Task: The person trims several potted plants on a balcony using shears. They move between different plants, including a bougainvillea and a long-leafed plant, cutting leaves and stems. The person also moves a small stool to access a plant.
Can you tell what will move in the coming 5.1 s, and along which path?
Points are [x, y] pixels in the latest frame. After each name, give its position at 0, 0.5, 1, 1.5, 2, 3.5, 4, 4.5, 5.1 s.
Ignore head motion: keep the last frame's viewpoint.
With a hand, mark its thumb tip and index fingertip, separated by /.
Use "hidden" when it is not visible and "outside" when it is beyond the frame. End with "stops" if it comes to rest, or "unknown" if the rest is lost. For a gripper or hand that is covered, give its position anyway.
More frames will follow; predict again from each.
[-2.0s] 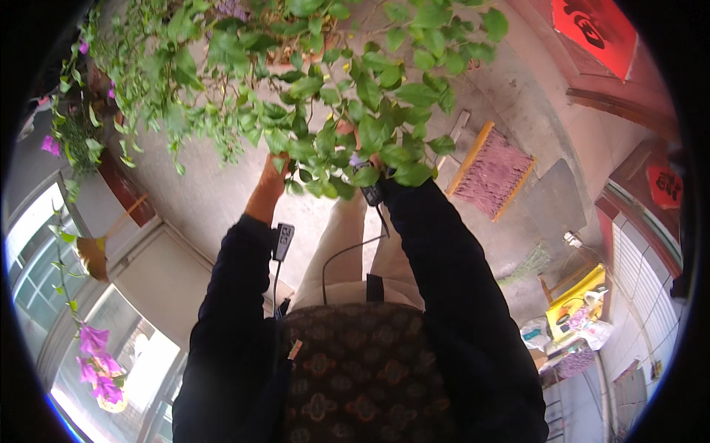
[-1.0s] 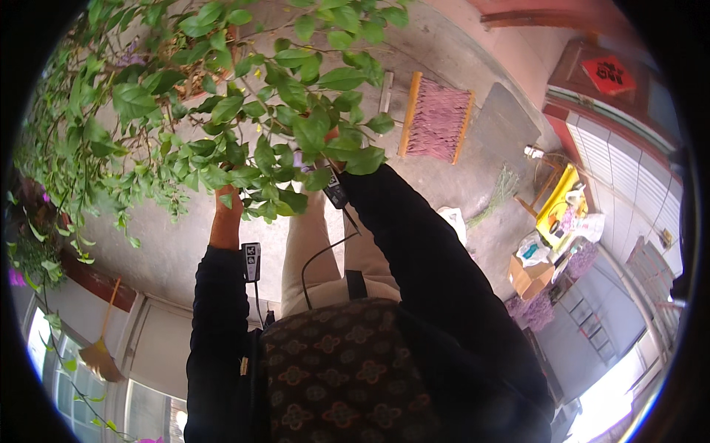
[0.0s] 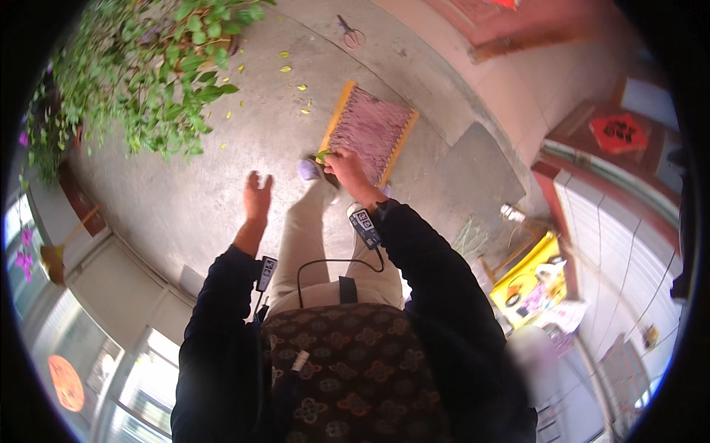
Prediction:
wooden folding stool with pink woven seat: [369, 133] [369, 133] [369, 133] [371, 128] [382, 132] [260, 340] [223, 352] [211, 359] [203, 352]
scissors with reddish loop handles: [349, 32] [349, 32] [349, 32] [349, 31] [356, 47] [177, 281] [184, 380] [208, 400] [212, 403]
left hand: [270, 176]/[254, 171] [309, 172]/[306, 170] [340, 158]/[329, 153] [355, 133]/[339, 126] [376, 136]/[365, 137] [263, 358]/[272, 360] [230, 369]/[239, 370] [218, 370]/[227, 369] [212, 365]/[220, 365]
right hand: [326, 155]/[324, 159] [323, 85]/[326, 84] [383, 59]/[385, 61] [352, 40]/[361, 38] [366, 61]/[372, 58] [184, 256]/[178, 257] [181, 366]/[178, 373] [205, 393]/[206, 399] [210, 396]/[210, 399]

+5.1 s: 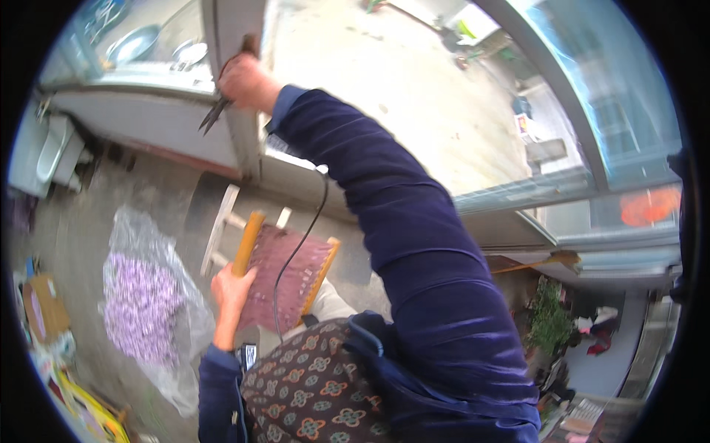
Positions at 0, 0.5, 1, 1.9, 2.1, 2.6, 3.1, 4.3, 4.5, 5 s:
wooden folding stool with pink woven seat: [283, 272] [298, 260] [308, 242] [346, 115] [343, 97] [339, 56] [364, 40] [375, 43] [372, 45] [369, 45]
scissors with reddish loop handles: [222, 102] [277, 113] [387, 142] [398, 187] [398, 191] hidden hidden hidden hidden [340, 192]
metal-framed glass door: [405, 100] [413, 125] [505, 178] [516, 220] [515, 232] [528, 257] [472, 277] [351, 238] stops
left hand: [255, 270]/[240, 269] [276, 256]/[260, 255] [290, 227]/[275, 221] [326, 103]/[313, 102] [324, 81]/[310, 85] [330, 40]/[323, 41] [358, 24]/[352, 24] [378, 26]/[374, 25] [377, 26]/[372, 25] [371, 28]/[364, 28]
right hand: [241, 94]/[237, 86] [298, 103]/[288, 91] [403, 145]/[404, 137] [398, 193]/[407, 199] [398, 195]/[406, 203] [404, 194]/[407, 201] [373, 180]/[373, 189] [292, 161]/[281, 164] [283, 164]/[271, 167] [337, 187]/[324, 188]

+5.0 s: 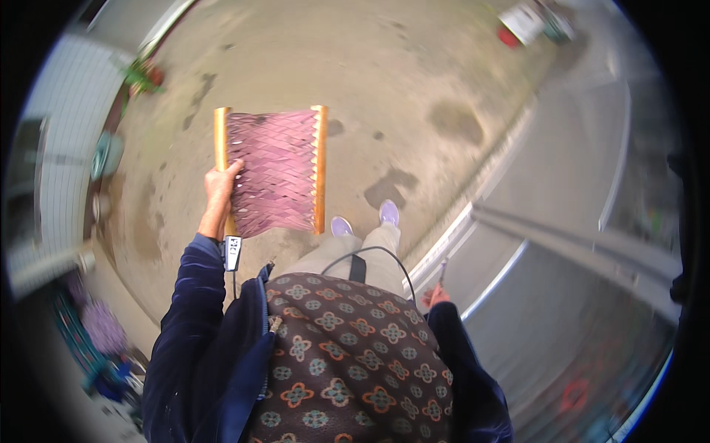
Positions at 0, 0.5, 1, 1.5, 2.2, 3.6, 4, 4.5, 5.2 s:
wooden folding stool with pink woven seat: [272, 172] [268, 185] [282, 239] [222, 112] [238, 35] [256, 61] [251, 55] stops
scissors with reddish loop handles: [442, 279] [510, 131] outside outside outside outside outside outside outside
left hand: [241, 162]/[235, 169] [237, 178]/[222, 197] [245, 239]/[234, 258] [202, 113]/[192, 128] [233, 36]/[231, 38] [254, 56]/[254, 60] [260, 43]/[261, 50] [207, 18]/[211, 22] [207, 8]/[210, 9]
right hand: [436, 282]/[429, 290] [504, 137]/[503, 146] [366, 2]/[371, 8] outside outside outside outside outside outside/[233, 3]

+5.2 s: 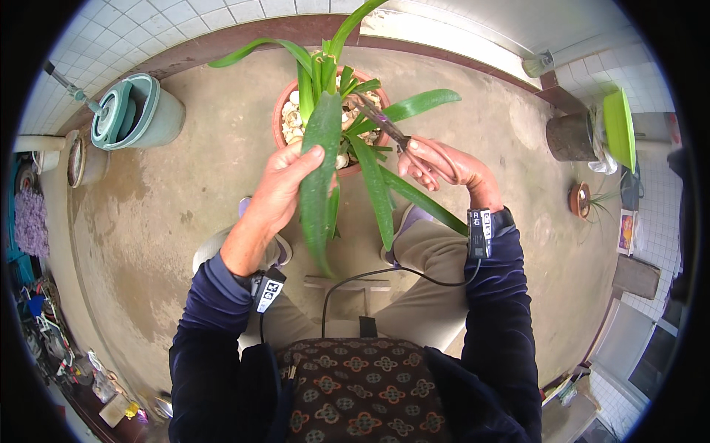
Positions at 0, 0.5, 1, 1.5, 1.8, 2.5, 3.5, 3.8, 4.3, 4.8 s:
scissors with reddish loop handles: [404, 141] [373, 142] [373, 142] [366, 146] [359, 149] [352, 146] [395, 184] [388, 192] [370, 201] [357, 199]
long green strap leaves: [319, 177] [287, 188] [288, 192] [292, 198] [288, 200] [278, 201] [305, 215] [319, 215] [284, 209] [283, 211]
left hand: [320, 147]/[330, 155] [290, 165]/[301, 171] [294, 169]/[302, 176] [300, 178]/[311, 183] [297, 175]/[310, 180] [284, 172]/[290, 180] [324, 206]/[320, 191] [330, 193]/[327, 180] [309, 209]/[304, 199] [302, 210]/[297, 200]
right hand: [410, 140]/[407, 172] [377, 141]/[383, 173] [376, 140]/[384, 177] [370, 142]/[378, 181] [363, 148]/[376, 185] [357, 150]/[374, 181] [400, 193]/[410, 211] [390, 202]/[405, 219] [376, 206]/[392, 222] [363, 209]/[379, 220]

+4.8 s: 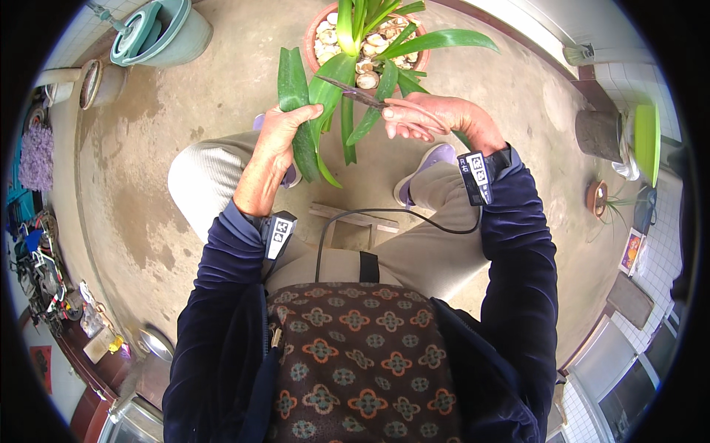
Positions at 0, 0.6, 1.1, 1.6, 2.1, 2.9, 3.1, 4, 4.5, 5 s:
scissors with reddish loop handles: [379, 103] [376, 106] [387, 123] [373, 137] [347, 127] [344, 126] [347, 125] [385, 132] [376, 133] [371, 129]
long green strap leaves: [298, 114] [302, 121] [275, 137] [277, 131] [288, 133] [293, 135] [292, 136] [310, 133] stops
left hand: [319, 108]/[315, 101] [324, 111]/[322, 104] [276, 106]/[279, 107] [294, 112]/[285, 116] [305, 119]/[300, 115] [308, 120]/[305, 116] [307, 119]/[304, 115] [334, 125]/[325, 131] [329, 124]/[328, 125] [330, 121]/[329, 122]
right hand: [385, 109]/[399, 133] [376, 118]/[398, 136] [385, 140]/[401, 152] [370, 148]/[396, 165] [342, 133]/[366, 154] [340, 135]/[368, 147] [344, 134]/[372, 146] [386, 141]/[408, 154] [394, 139]/[398, 157] [371, 140]/[398, 153]

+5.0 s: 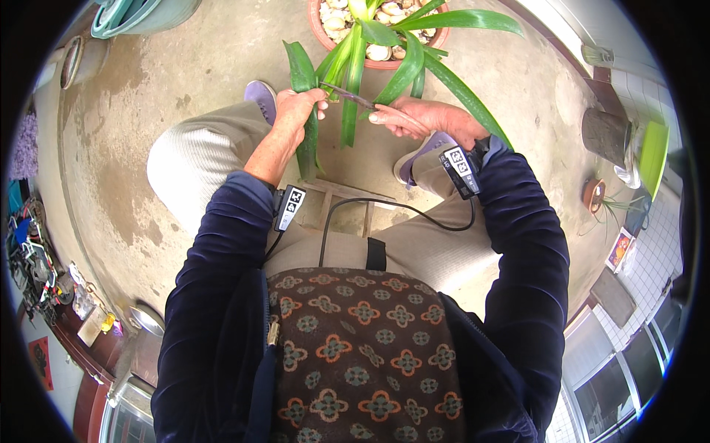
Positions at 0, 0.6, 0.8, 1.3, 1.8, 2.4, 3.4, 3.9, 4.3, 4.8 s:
scissors with reddish loop handles: [372, 105] [371, 106] [382, 105] [383, 111] [377, 110] [400, 117] [398, 113] [400, 107] [386, 109] [378, 110]
long green strap leaves: [305, 105] [304, 105] [303, 111] [308, 107] [315, 107] [313, 111] [325, 107] [304, 104] [315, 98] [315, 102]
left hand: [325, 93]/[325, 93] [323, 93]/[322, 93] [321, 101]/[319, 101] [326, 108]/[326, 105] [333, 108]/[332, 105] [330, 115]/[327, 109] [340, 113]/[352, 101] [325, 112]/[329, 101] [333, 115]/[335, 106] [329, 122]/[331, 112]
right hand: [370, 118]/[398, 132] [370, 120]/[401, 129] [381, 120]/[412, 128] [381, 125]/[409, 133] [373, 121]/[406, 130] [395, 134]/[420, 130] [394, 125]/[420, 134] [398, 120]/[422, 133] [388, 120]/[400, 133] [377, 126]/[407, 131]

